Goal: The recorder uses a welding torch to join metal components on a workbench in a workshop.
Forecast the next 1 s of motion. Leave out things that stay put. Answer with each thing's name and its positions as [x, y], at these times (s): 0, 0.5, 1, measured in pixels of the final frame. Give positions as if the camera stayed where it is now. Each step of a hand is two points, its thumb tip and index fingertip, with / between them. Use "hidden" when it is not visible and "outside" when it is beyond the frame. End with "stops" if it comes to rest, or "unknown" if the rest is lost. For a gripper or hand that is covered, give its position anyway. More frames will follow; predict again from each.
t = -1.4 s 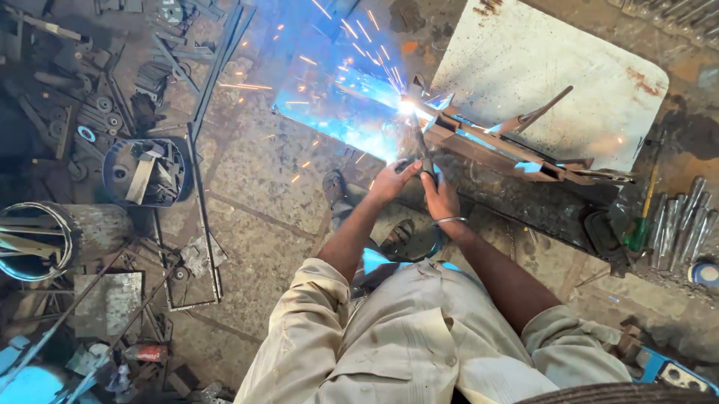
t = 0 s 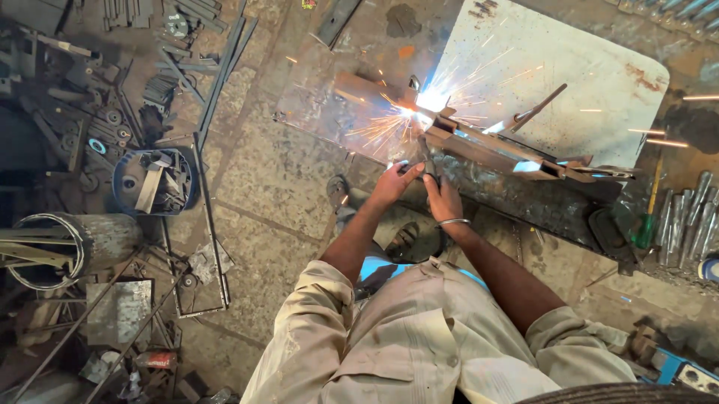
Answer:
right hand: [426, 176]/[430, 183] [427, 173]/[435, 172] [422, 178]/[426, 168]

